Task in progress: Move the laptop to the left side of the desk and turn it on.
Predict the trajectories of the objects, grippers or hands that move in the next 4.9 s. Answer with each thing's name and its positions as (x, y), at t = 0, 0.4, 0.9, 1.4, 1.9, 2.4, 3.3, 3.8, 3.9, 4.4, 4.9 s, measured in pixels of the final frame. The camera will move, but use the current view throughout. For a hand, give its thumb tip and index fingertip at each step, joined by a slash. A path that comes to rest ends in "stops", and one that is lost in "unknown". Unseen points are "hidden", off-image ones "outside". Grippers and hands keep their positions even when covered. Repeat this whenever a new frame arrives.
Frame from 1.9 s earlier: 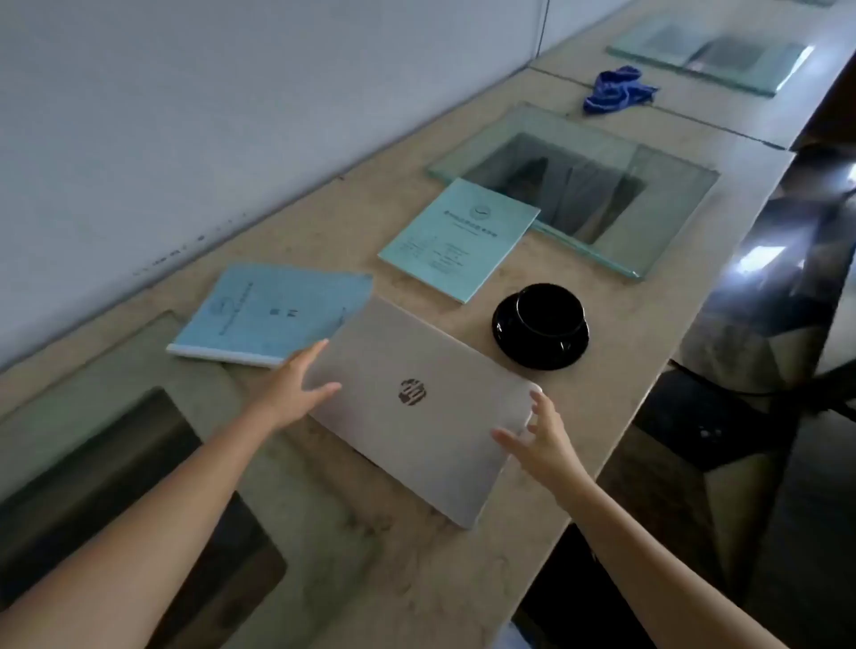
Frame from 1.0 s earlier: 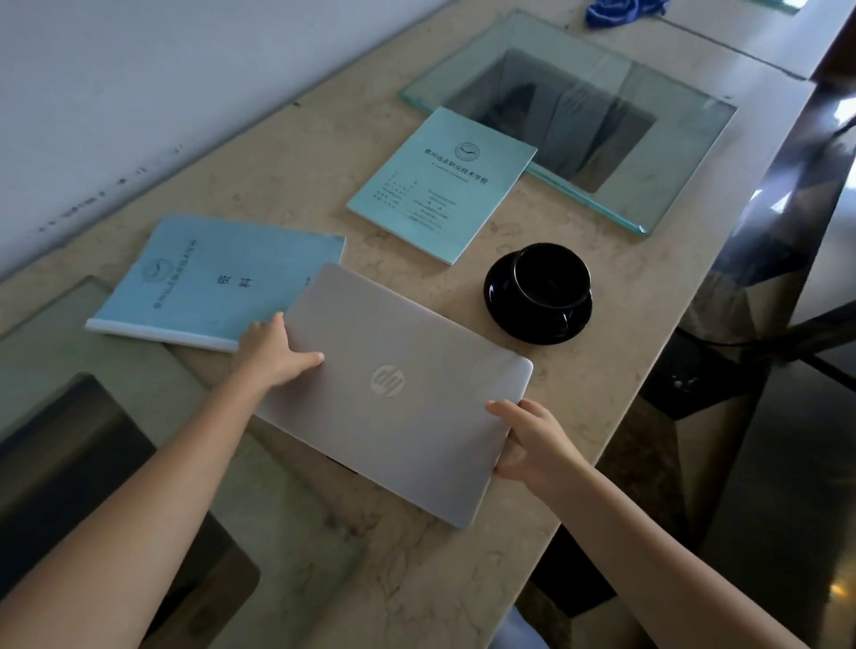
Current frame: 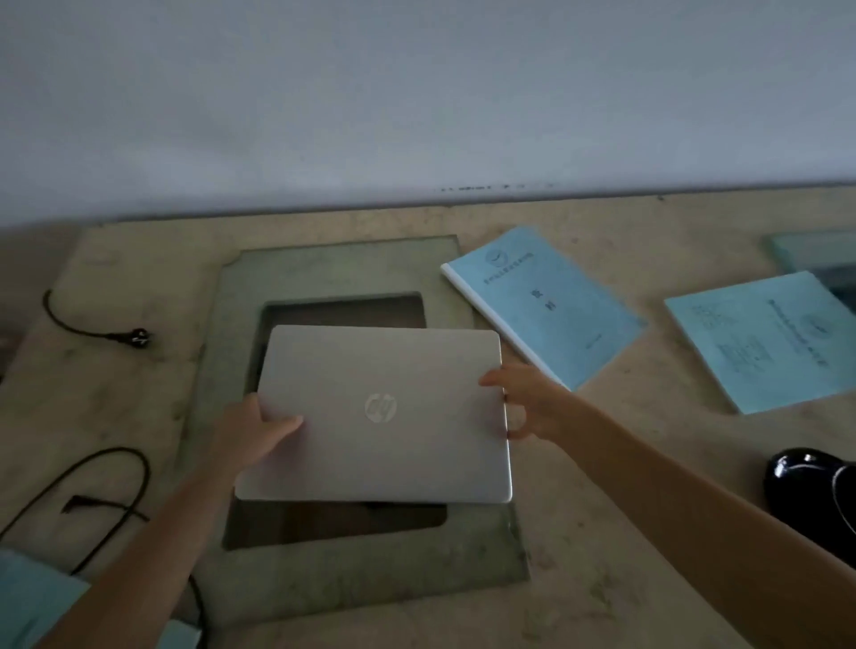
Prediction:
silver HP laptop: (380, 412) (338, 438) (335, 443) (342, 442) (340, 444) (338, 445) (328, 418) (337, 393) (336, 390) (341, 383) (338, 381)
left hand: (304, 418)/(272, 409) (256, 442)/(243, 433) (253, 446)/(249, 442) (277, 487)/(220, 446) (275, 535)/(221, 455) (262, 543)/(203, 468) (249, 516)/(220, 425) (249, 517)/(259, 409) (249, 518)/(254, 407) (250, 520)/(253, 402) (249, 520)/(248, 406)
right hand: (476, 382)/(477, 374) (427, 396)/(435, 389) (423, 402)/(447, 393) (393, 417)/(440, 383) (339, 529)/(339, 439) (337, 526)/(308, 465) (300, 307)/(261, 303) (321, 243)/(283, 234) (318, 235)/(285, 229) (315, 216)/(290, 215) (327, 236)/(291, 213)

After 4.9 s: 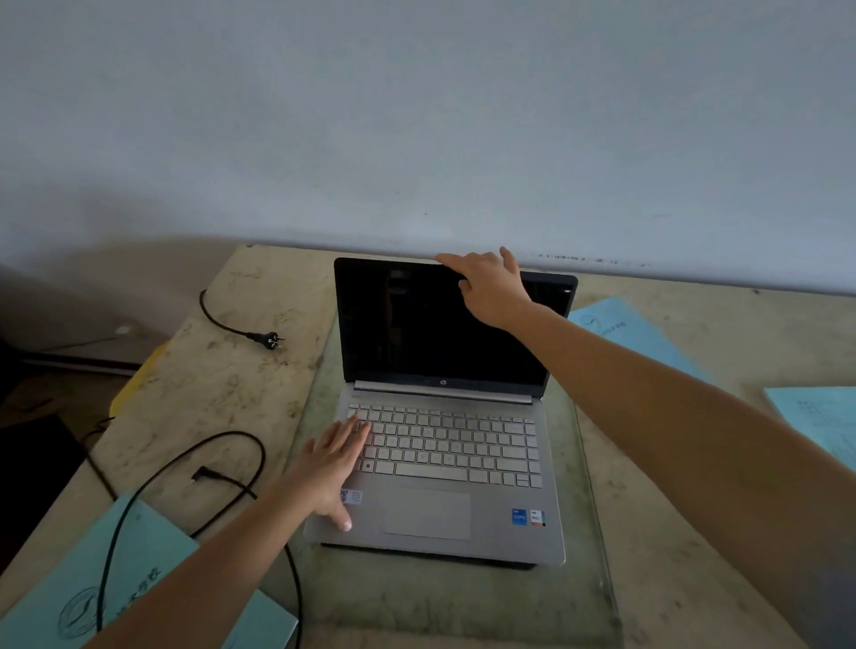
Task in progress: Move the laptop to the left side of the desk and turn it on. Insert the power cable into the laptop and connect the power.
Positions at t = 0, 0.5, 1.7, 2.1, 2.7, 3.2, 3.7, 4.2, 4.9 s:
black power cable with adapter: (259, 442) (259, 442) (218, 470) (227, 462) (403, 445) (583, 460) (562, 422) (557, 429) (551, 431)
left hand: (350, 521)/(364, 414) (364, 529)/(342, 456) (170, 507)/(123, 466) (158, 503)/(119, 463) (339, 469)/(307, 410) (480, 482)/(461, 415) (541, 469)/(531, 402) (547, 475)/(531, 408) (546, 472)/(526, 411)
right hand: (470, 277)/(441, 255) (438, 332)/(428, 284) (211, 476)/(209, 457) (208, 464)/(201, 456) (389, 448)/(380, 443) (571, 451)/(560, 446) (558, 410)/(555, 409) (556, 414)/(551, 413) (552, 411)/(550, 402)

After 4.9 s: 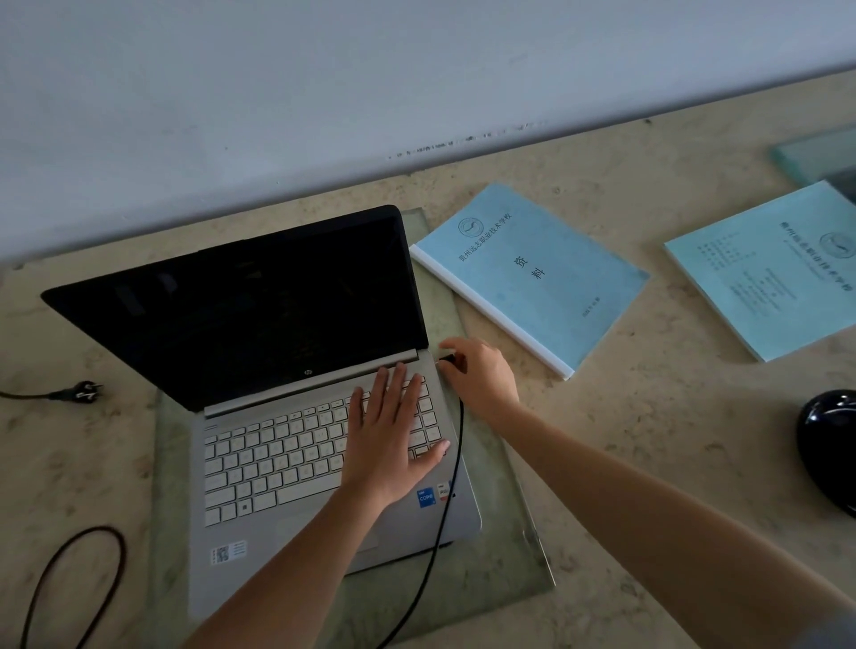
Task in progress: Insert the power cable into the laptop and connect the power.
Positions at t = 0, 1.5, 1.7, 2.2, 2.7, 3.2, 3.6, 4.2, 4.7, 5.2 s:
black power cable with adapter: (457, 367) (450, 364) (450, 364) (335, 623) (335, 623) (335, 623) (335, 623) (335, 623) (335, 623) (204, 373)
left hand: (446, 435)/(413, 371) (446, 436)/(413, 372) (445, 436)/(415, 372) (346, 491)/(303, 408) outside outside outside outside outside (73, 406)/(92, 378)
right hand: (442, 358)/(439, 347) (453, 368)/(443, 343) (442, 380)/(437, 349) (394, 447)/(395, 356) outside/(87, 577) outside outside outside outside outside/(16, 482)

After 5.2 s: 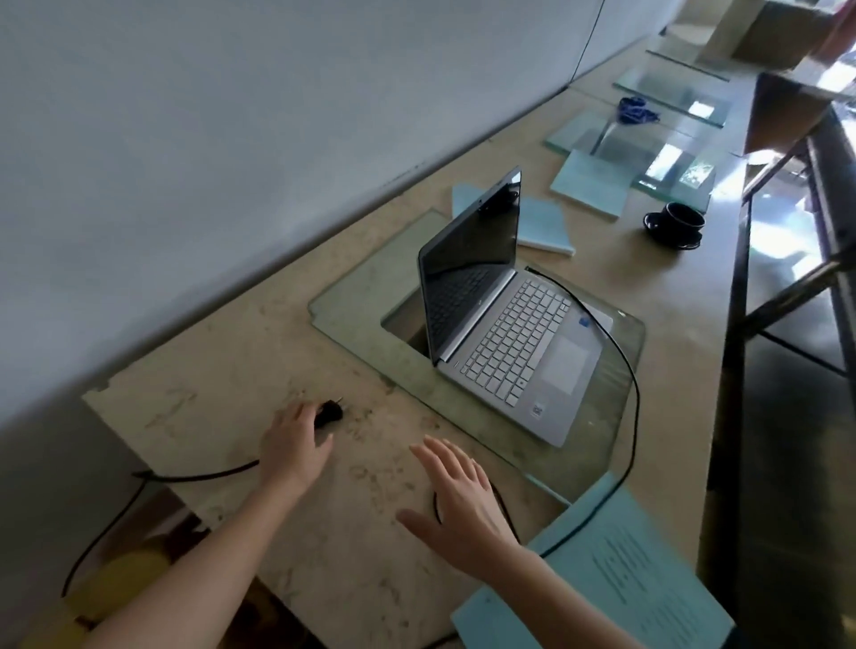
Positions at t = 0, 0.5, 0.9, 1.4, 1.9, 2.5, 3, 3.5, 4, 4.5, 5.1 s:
black power cable with adapter: (318, 419) (294, 441) (144, 458) outside outside outside outside outside outside stops
left hand: (330, 430)/(318, 408) (300, 442)/(299, 454) (115, 477)/(131, 485) outside unknown
right hand: (397, 509)/(412, 439) (369, 511)/(385, 436) (245, 562)/(256, 459) outside/(29, 638) outside outside outside outside outside outside outside

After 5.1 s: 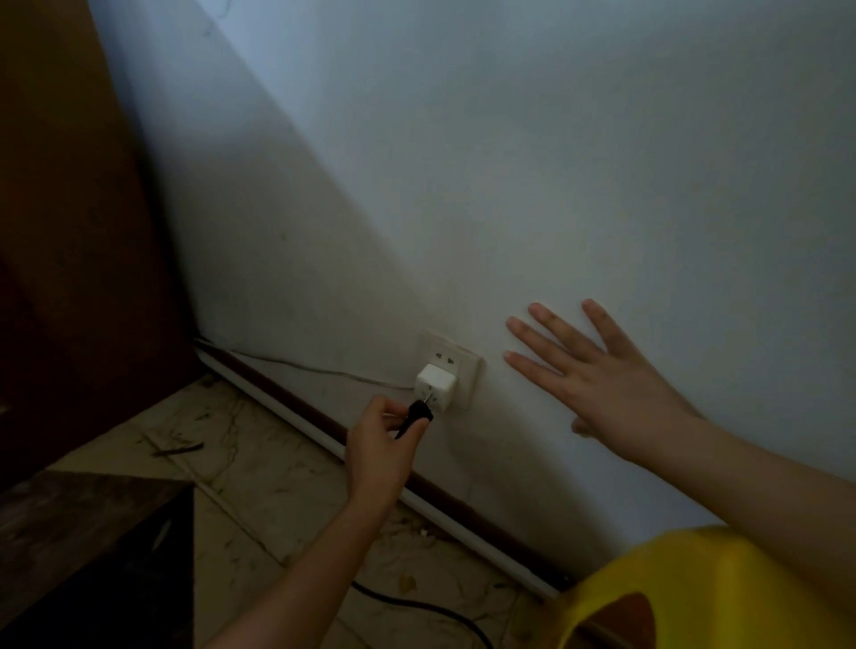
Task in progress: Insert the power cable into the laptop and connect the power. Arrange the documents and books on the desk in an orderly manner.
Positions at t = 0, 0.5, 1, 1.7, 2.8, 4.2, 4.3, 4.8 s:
black power cable with adapter: (415, 418) (415, 404) (417, 405) outside stops
left hand: (423, 417)/(407, 417) (426, 408)/(410, 407) (433, 407)/(413, 395) unknown
right hand: (576, 416)/(516, 335) (585, 414)/(517, 338) (574, 413)/(516, 338) outside unknown

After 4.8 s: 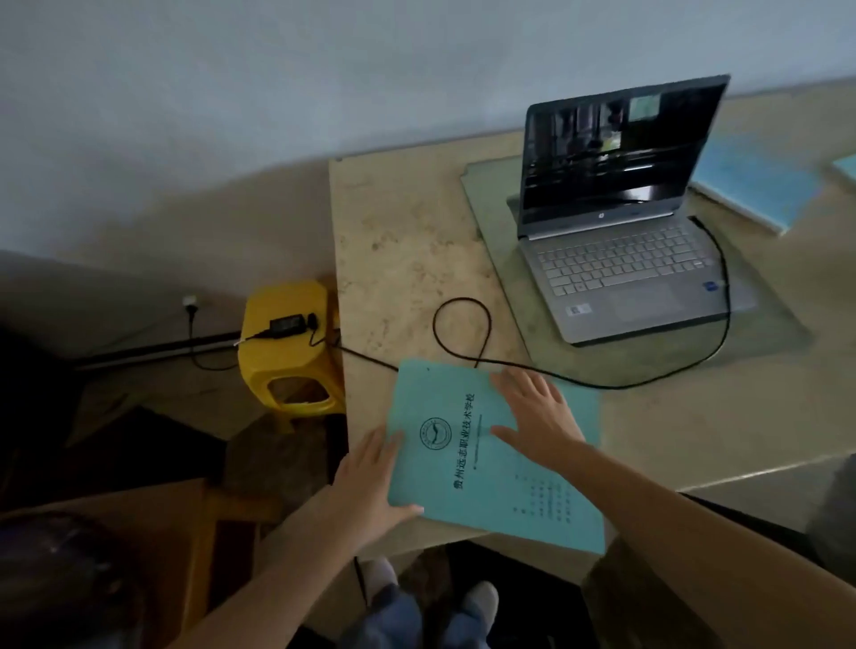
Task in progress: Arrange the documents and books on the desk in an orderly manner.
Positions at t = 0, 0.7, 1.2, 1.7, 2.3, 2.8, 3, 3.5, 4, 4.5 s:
thin teal booklet with school logo: (492, 452) (478, 452) (480, 450) (488, 385) (594, 384) (764, 438) (813, 432) outside outside (849, 297)
left hand: (424, 501)/(396, 423) (399, 444)/(354, 398) (371, 403)/(370, 398) (453, 386)/(445, 386) (547, 373)/(536, 353) (726, 405)/(705, 387) (778, 397)/(751, 383) (840, 335)/(822, 332) (835, 317)/(804, 319) (791, 269)/(799, 273)
right hand: (487, 427)/(495, 370) (503, 389)/(508, 381) (520, 385)/(520, 389) (544, 350)/(527, 343) (672, 376)/(667, 369) outside outside outside outside outside

